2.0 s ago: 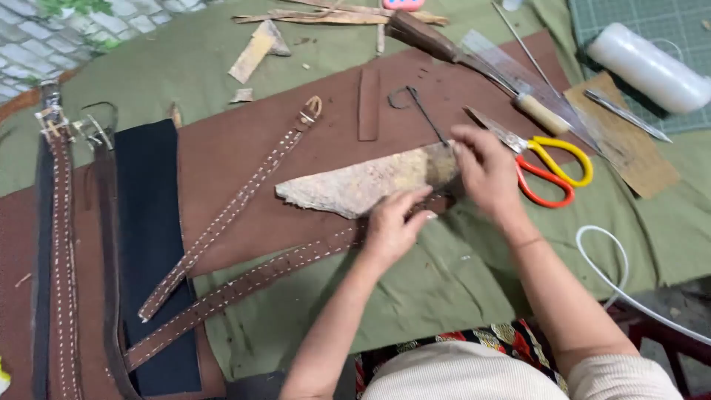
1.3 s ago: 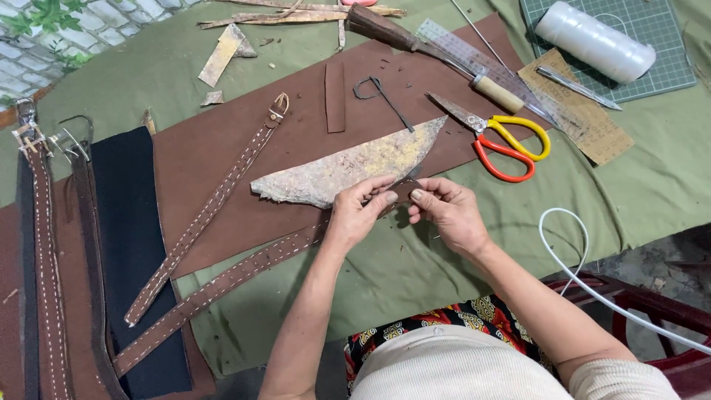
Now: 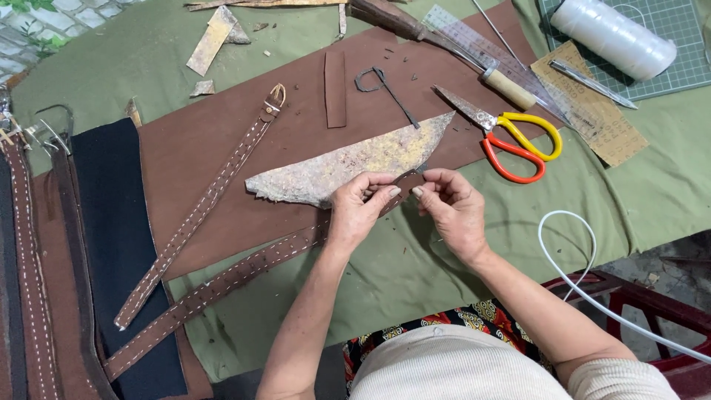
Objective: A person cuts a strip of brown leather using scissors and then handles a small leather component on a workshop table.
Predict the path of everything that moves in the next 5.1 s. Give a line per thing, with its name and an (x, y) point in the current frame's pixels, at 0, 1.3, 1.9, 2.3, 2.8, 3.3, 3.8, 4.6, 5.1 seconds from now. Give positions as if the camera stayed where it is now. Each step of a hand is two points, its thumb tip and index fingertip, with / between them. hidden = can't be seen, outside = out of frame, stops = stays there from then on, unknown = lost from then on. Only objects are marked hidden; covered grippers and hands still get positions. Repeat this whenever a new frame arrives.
scissors with red and yellow handles: (495, 127) (495, 127) (495, 127) (495, 127) (495, 127) (495, 127) (495, 127) (487, 141) (377, 60)
short brown leather strip: (336, 90) (336, 90) (336, 90) (336, 90) (336, 90) (336, 90) (337, 82) (311, 58) (297, 38)
wide brown belt with white stitching: (264, 259) (265, 258) (264, 257) (262, 259) (263, 259) (260, 260) (256, 260) (246, 264) (246, 264)
left hand: (395, 187)/(392, 177) (402, 196)/(400, 181) (394, 190)/(393, 176) (402, 192)/(399, 176) (402, 187)/(405, 181) (353, 127)/(354, 124) (335, 97)/(325, 93) (313, 76)/(306, 81) (306, 61)/(299, 65)
right hand: (416, 190)/(425, 175) (423, 190)/(425, 182) (413, 194)/(414, 180) (415, 192)/(417, 182) (417, 190)/(416, 184) (420, 188)/(418, 186) (427, 182)/(429, 169) (503, 177)/(508, 121) (354, 80)/(362, 29)

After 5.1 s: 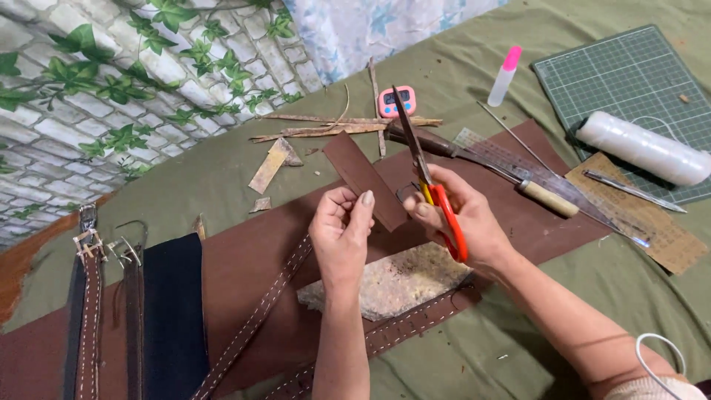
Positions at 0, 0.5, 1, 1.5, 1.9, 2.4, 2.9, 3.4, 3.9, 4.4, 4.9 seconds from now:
scissors with red and yellow handles: (431, 189) (432, 178) (449, 188) (452, 173) (440, 194) (397, 235) (394, 233) stops
short brown leather strip: (364, 181) (372, 179) (394, 223) (375, 160) (385, 172) (264, 180) (267, 177) (272, 177) (282, 178) stops
left hand: (369, 195)/(362, 198) (372, 193)/(365, 189) (362, 215)/(359, 202) (392, 194)/(377, 178) (410, 200)/(407, 203) (300, 201)/(297, 195) (304, 199)/(301, 192) (309, 199)/(307, 195) (313, 204)/(314, 199) stops
right hand: (414, 210)/(417, 167) (412, 210)/(414, 166) (443, 216)/(434, 170) (423, 201)/(442, 152) (419, 220)/(429, 169) (392, 281)/(393, 213) (388, 286)/(390, 216) (384, 284)/(387, 214) (381, 283)/(386, 217) (385, 279)/(387, 217) (383, 273)/(385, 218)

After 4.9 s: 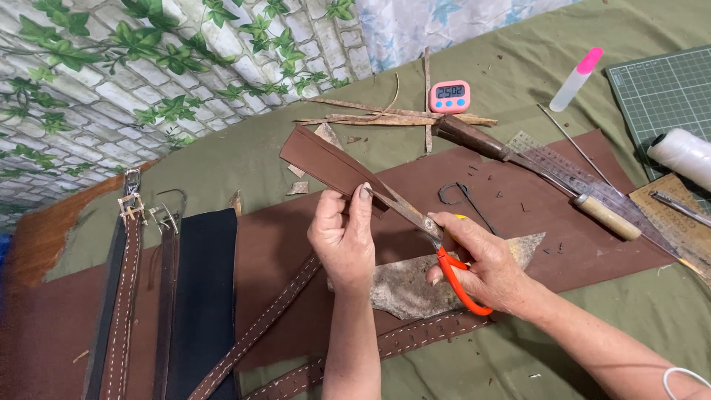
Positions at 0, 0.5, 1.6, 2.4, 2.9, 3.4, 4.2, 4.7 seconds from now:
short brown leather strip: (334, 167) (334, 166) (344, 168) (350, 156) (359, 156) (359, 156) (363, 160) (357, 172)
left hand: (363, 193)/(362, 190) (363, 193)/(362, 192) (371, 194)/(370, 194) (385, 199)/(375, 189) (389, 204)/(378, 185) (394, 201)/(379, 179) (399, 204)/(383, 180) (387, 195)/(380, 182)
right hand: (424, 276)/(432, 219) (422, 273)/(431, 224) (425, 274)/(430, 223) (427, 270)/(436, 218) (428, 270)/(439, 215) (427, 267)/(438, 221) (431, 263)/(443, 219) (426, 270)/(437, 222)

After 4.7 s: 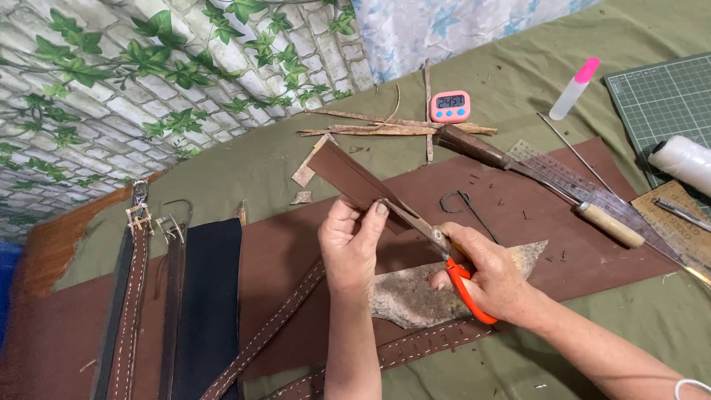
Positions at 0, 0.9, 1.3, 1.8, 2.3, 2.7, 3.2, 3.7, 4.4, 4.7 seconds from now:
short brown leather strip: (355, 183) (361, 187) (368, 186) (370, 186) (376, 189) (377, 188) (378, 188) (385, 189) (384, 195) (391, 198)
left hand: (386, 206)/(379, 193) (391, 208)/(387, 194) (395, 207)/(393, 196) (396, 205)/(395, 198) (393, 199)/(394, 202) (393, 198)/(397, 198) (392, 199)/(395, 197) (402, 200)/(405, 199) (385, 200)/(386, 206) (391, 202)/(393, 202)

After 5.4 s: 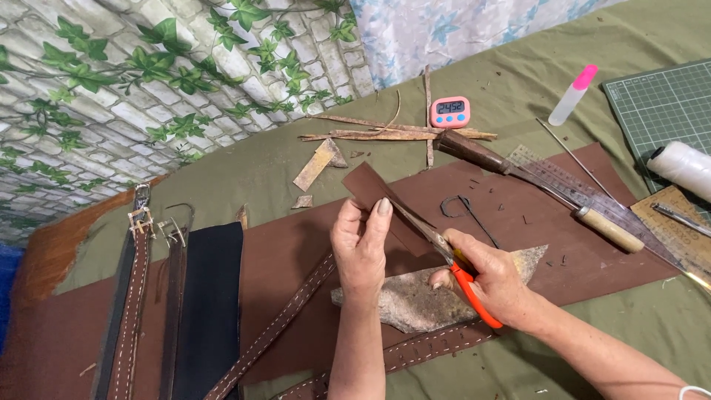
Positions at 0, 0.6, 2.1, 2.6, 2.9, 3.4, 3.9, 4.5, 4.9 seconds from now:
short brown leather strip: (392, 211) (400, 212) (406, 217) (407, 220) (410, 220) (410, 221) (417, 222) (409, 227) (418, 229)
left hand: (386, 205)/(387, 203) (398, 207)/(399, 201) (402, 204)/(403, 203) (400, 205)/(402, 207) (402, 206)/(405, 208) (402, 207)/(405, 209) (411, 208)/(414, 208) (395, 206)/(400, 206) (405, 205)/(411, 207)

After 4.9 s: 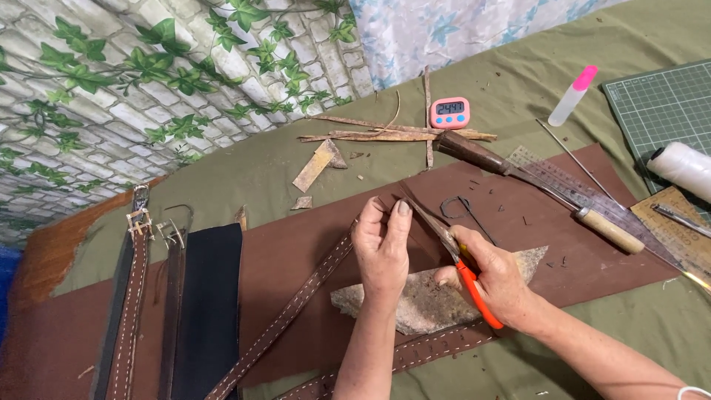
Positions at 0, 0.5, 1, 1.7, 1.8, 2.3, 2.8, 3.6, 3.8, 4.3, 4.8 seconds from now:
scissors with red and yellow handles: (455, 250) (456, 248) (456, 248) (457, 250) (458, 250) (461, 250) (463, 248) (467, 244) (483, 230) (487, 216) (507, 254)
short brown leather strip: (418, 230) (419, 233) (421, 235) (422, 235) (423, 235) (429, 236) (432, 237) (442, 234) (444, 228) (449, 220) (456, 267)
left hand: (404, 206)/(410, 208) (405, 207)/(412, 209) (404, 202)/(408, 200) (409, 203)/(413, 199) (410, 202)/(414, 198) (416, 206)/(417, 197) (417, 205)/(417, 198) (432, 208)/(431, 206) (421, 205)/(426, 206) (414, 204)/(433, 213) (446, 261)/(447, 264)
right hand: (432, 271)/(445, 234) (434, 275)/(446, 235) (437, 273)/(448, 234) (433, 270)/(446, 235) (431, 270)/(444, 236) (439, 269)/(450, 231) (436, 265)/(447, 234) (444, 263)/(451, 231) (461, 249)/(474, 212) (464, 245)/(473, 205) (482, 290)/(487, 247)

